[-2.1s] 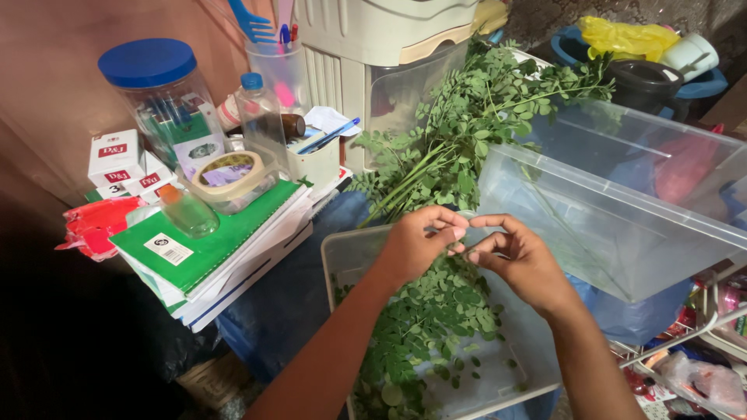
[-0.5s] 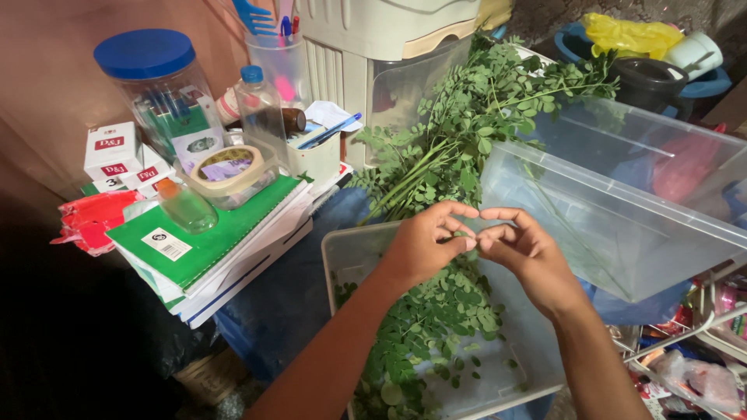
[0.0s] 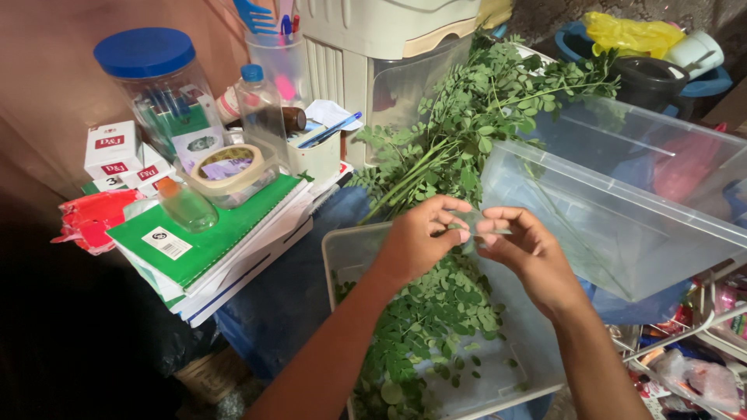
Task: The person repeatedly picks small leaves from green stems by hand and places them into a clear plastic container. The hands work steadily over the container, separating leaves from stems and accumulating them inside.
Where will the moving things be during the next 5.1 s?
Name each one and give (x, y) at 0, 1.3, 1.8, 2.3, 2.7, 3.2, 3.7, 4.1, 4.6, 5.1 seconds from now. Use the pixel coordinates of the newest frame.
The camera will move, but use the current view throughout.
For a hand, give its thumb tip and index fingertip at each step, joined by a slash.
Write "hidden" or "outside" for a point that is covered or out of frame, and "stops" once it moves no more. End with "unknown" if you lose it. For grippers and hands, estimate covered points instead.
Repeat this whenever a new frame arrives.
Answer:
small leafy sprig: (476, 233) (500, 231) hidden hidden hidden hidden hidden hidden hidden hidden
left hand: (464, 235)/(466, 207) (492, 250)/(497, 234) (610, 166)/(618, 115) (664, 170)/(655, 107) (683, 153)/(682, 83) (637, 149)/(636, 95) (621, 153)/(616, 103) (599, 152)/(589, 106) (563, 168)/(554, 121) (500, 219)/(504, 210)
right hand: (491, 241)/(488, 217) (514, 216)/(522, 194) (636, 170)/(646, 158) (701, 175)/(711, 161) (677, 169)/(678, 154) (629, 174)/(637, 152) (640, 177)/(652, 154) (638, 184)/(656, 153) (627, 191)/(643, 162) (547, 209)/(547, 183)

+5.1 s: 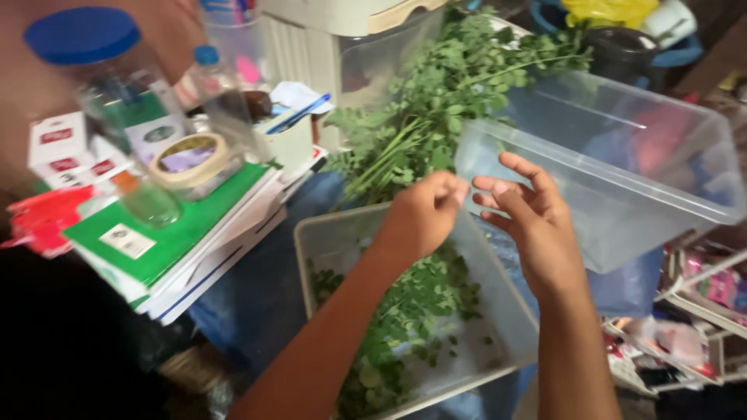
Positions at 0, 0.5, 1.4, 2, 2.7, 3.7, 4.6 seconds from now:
small leafy sprig: hidden hidden (458, 230) (461, 209) (436, 208) (481, 199) hidden
left hand: (458, 198)/(462, 189) (409, 269)/(410, 258) (448, 234)/(447, 230) (431, 224)/(432, 219) (432, 212)/(429, 209) (472, 204)/(472, 184) (568, 225)/(563, 187)
right hand: (500, 187)/(502, 159) (454, 214)/(445, 197) (469, 225)/(461, 196) (479, 208)/(480, 185) (468, 208)/(470, 189) (507, 190)/(503, 175) (593, 213)/(602, 190)

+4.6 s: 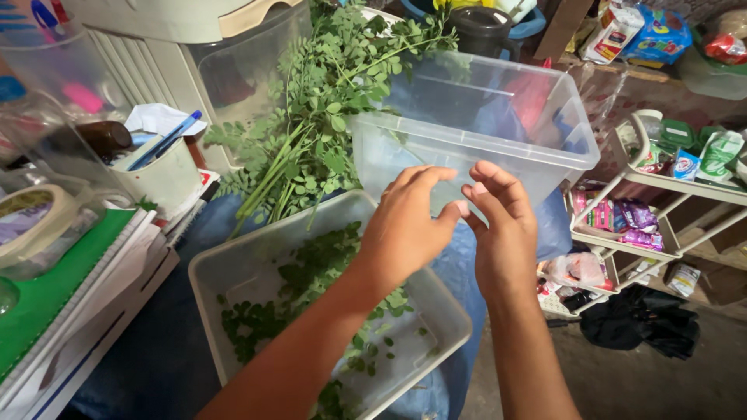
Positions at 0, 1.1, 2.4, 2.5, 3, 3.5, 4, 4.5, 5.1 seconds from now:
small leafy sprig: hidden hidden (348, 216) (347, 214) (347, 221) (342, 225) (346, 220) (343, 232) (337, 224)
left hand: (458, 209)/(447, 172) (357, 252)/(352, 248) (339, 229)/(338, 218) (332, 227)/(332, 217) (335, 231)/(337, 225) (334, 231)/(334, 225) (330, 228)/(333, 223) (333, 230)/(336, 226) (321, 228)/(319, 227)
right hand: (478, 192)/(482, 168) (366, 206)/(355, 195) (367, 215)/(366, 188) (366, 211)/(363, 185) (367, 217)/(367, 190) (363, 222)/(361, 193) (367, 207)/(369, 186) (355, 223)/(354, 191) (360, 221)/(363, 190)

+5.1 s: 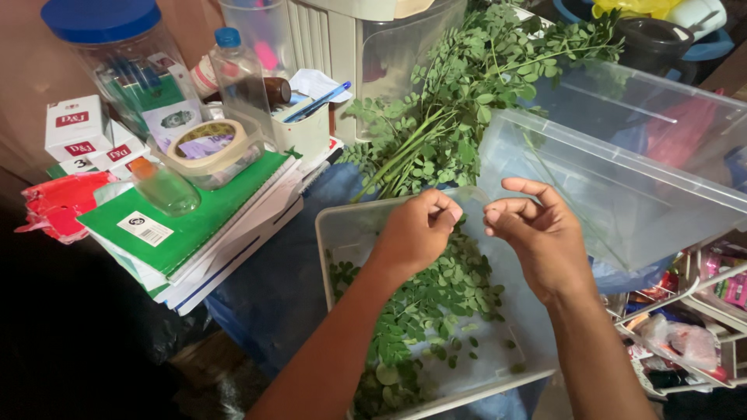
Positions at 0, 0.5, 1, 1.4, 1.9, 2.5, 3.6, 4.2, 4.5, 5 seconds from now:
small leafy sprig: (473, 212) (477, 211) (478, 212) (477, 214) (477, 215) (490, 205) hidden (485, 193) stops
left hand: (456, 212)/(453, 211) (455, 209)/(455, 209) (466, 212)/(465, 211) (467, 214)/(465, 211) (468, 216)/(466, 212) (470, 217)/(470, 203) (587, 135)/(570, 82) (478, 195)/(478, 186) stops
right hand: (499, 215)/(508, 186) (504, 212)/(511, 184) (497, 215)/(508, 184) (494, 217)/(509, 180) (492, 217)/(506, 179) (507, 207)/(527, 174) (660, 118)/(709, 78) (507, 187)/(512, 145) (499, 202)/(506, 155) (500, 200)/(510, 159)

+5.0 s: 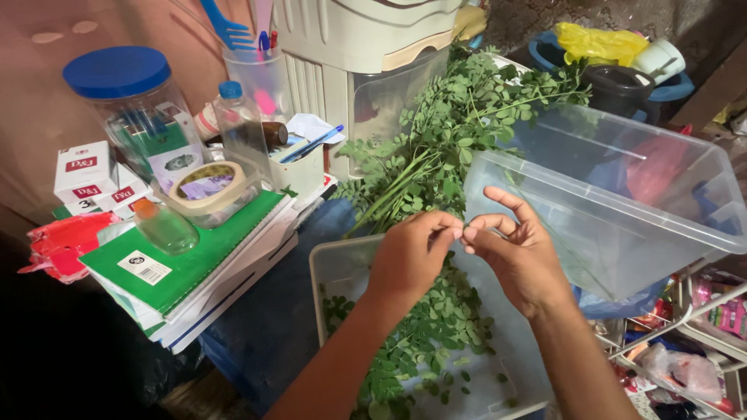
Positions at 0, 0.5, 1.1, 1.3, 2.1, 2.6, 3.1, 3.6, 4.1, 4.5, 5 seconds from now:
small leafy sprig: (463, 229) (468, 218) (481, 222) (517, 178) hidden hidden hidden hidden hidden hidden hidden
left hand: (454, 230)/(455, 224) (454, 216)/(454, 210) (466, 219)/(466, 211) (496, 198)/(496, 192) (539, 183)/(541, 171) (430, 247)/(441, 245) (421, 278)/(430, 277) (444, 256)/(443, 249) (448, 258)/(439, 224) (449, 261)/(436, 213) (448, 260)/(440, 224)
right hand: (478, 232)/(486, 194) (490, 222)/(486, 202) (502, 220)/(503, 199) (530, 201)/(531, 187) (552, 200)/(560, 177) (452, 257)/(439, 244) (458, 243)/(448, 232) (461, 244)/(451, 231) (459, 249)/(450, 228) (461, 248)/(457, 218) (471, 238)/(467, 215)

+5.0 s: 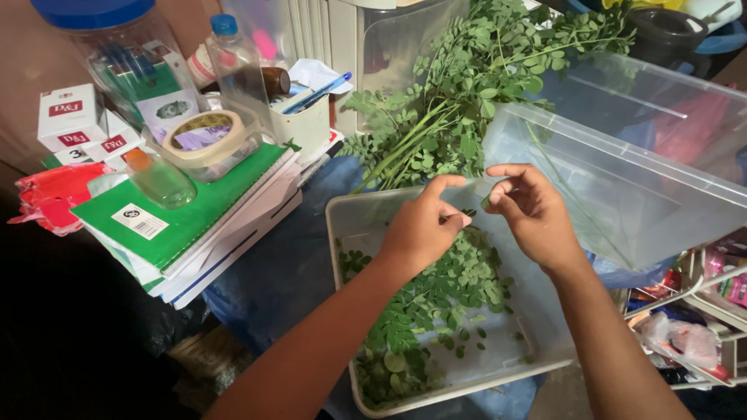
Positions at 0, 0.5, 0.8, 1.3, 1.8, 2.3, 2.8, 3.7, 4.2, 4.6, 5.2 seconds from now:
small leafy sprig: (482, 205) (498, 195) (481, 212) (476, 218) (545, 174) hidden hidden hidden hidden hidden hidden
small leafy sprig: hidden hidden hidden hidden hidden hidden hidden hidden (480, 235) (496, 210) (484, 192)
left hand: (468, 220)/(461, 182) (460, 222)/(467, 211) (472, 221)/(466, 210) (469, 225)/(470, 222) (539, 176)/(535, 169) (607, 108)/(615, 100) (597, 120)/(608, 95) (465, 224)/(465, 215) (473, 229)/(468, 225) (497, 197)/(494, 192) (479, 186)/(480, 190)
right hand: (493, 197)/(490, 173) (508, 188)/(501, 177) (487, 207)/(483, 188) (483, 211)/(480, 186) (552, 165)/(551, 145) (629, 144)/(644, 118) (623, 150)/(645, 121) (490, 242)/(477, 216) (497, 236)/(486, 217) (512, 207)/(511, 188) (508, 189)/(510, 165)

